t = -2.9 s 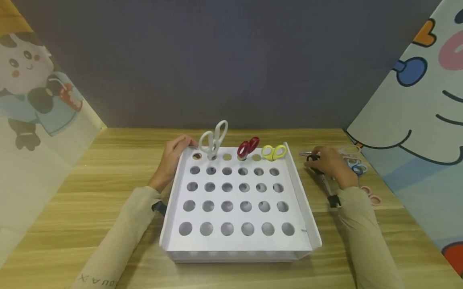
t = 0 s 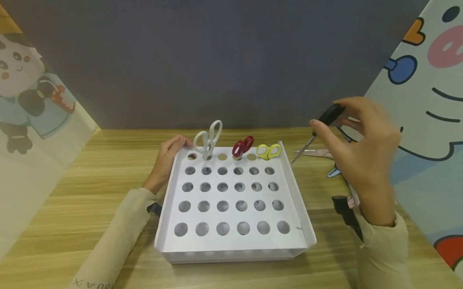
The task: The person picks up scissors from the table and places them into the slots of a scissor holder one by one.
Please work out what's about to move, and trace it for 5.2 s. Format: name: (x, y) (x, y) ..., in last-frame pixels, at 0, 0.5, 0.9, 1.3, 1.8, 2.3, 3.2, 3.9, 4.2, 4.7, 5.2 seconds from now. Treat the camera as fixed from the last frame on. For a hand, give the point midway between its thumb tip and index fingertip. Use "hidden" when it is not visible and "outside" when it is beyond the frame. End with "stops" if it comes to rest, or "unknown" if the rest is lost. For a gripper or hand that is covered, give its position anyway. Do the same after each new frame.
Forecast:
black-handled scissors: (318, 131) (295, 145) (280, 159) (277, 169) (277, 175) stops
right hand: (328, 113) (301, 132) (281, 152) (276, 169) (274, 178) (278, 166) (315, 137) (329, 141) (334, 149) (342, 160) (342, 165)

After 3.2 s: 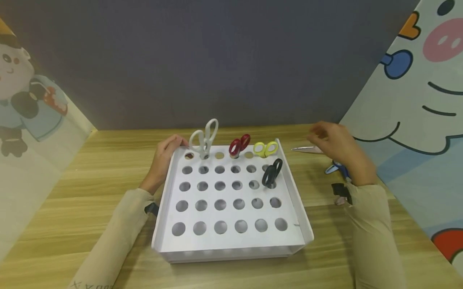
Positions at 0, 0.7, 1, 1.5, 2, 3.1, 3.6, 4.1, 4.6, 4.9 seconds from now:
dark blue scissors: (343, 171) (343, 171) (343, 171) (343, 171) (344, 176) (340, 172) (331, 162) (319, 147) (315, 136) (317, 126)
right hand: (312, 133) (326, 138) (332, 145) (339, 156) (339, 161) (333, 151) (328, 147) (324, 134) (323, 120) (327, 111)

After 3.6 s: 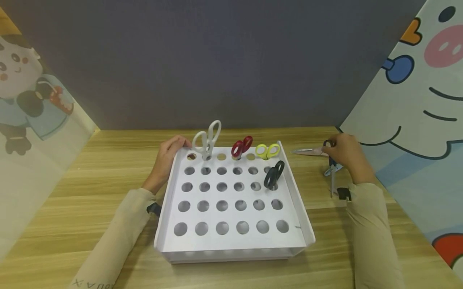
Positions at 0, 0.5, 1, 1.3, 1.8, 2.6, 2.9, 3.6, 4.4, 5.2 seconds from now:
dark blue scissors: (332, 165) (320, 149) (316, 139) (317, 130) (316, 121) (256, 165) (247, 172) (237, 180) (237, 175) (237, 175)
right hand: (330, 150) (325, 137) (325, 123) (328, 115) (338, 104) (263, 153) (247, 169) (242, 177) (268, 155) (313, 127)

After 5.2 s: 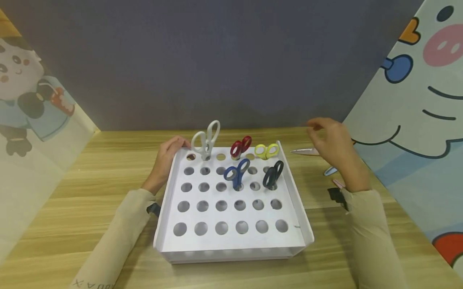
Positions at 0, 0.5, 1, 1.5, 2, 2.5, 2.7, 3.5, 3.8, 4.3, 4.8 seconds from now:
large pale pink scissors: (310, 152) (310, 152) (321, 151) (318, 153) (317, 149) (319, 143) (319, 142) (320, 130) (320, 127) (322, 119) (320, 121)
white scissor holder with holes: (231, 200) (231, 200) (231, 200) (231, 200) (231, 200) (231, 200) (231, 200) (231, 200) (231, 200) (231, 201) (240, 193)
right hand: (312, 126) (335, 132) (350, 145) (347, 152) (349, 140) (349, 130) (348, 127) (355, 115) (360, 110) (370, 99) (370, 97)

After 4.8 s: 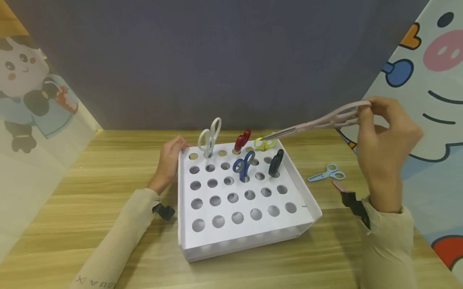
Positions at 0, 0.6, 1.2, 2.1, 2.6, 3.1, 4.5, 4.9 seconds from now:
large pale pink scissors: (320, 123) (286, 138) (222, 159) (206, 179) (206, 175) (207, 169) stops
right hand: (370, 100) (330, 110) (234, 121) (200, 162) (203, 158) (237, 151) (354, 169) (359, 188)

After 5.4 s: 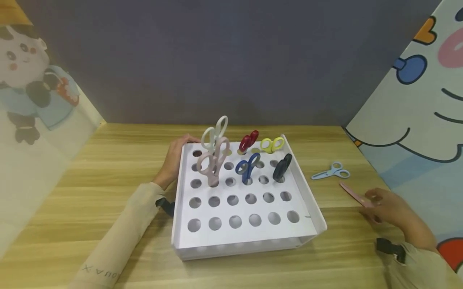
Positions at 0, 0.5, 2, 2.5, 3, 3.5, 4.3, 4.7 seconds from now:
small pink scissors: (360, 201) (358, 200) (354, 200) (352, 185) (349, 182) (343, 182) hidden hidden
left hand: (195, 138) (196, 136) (202, 147) stops

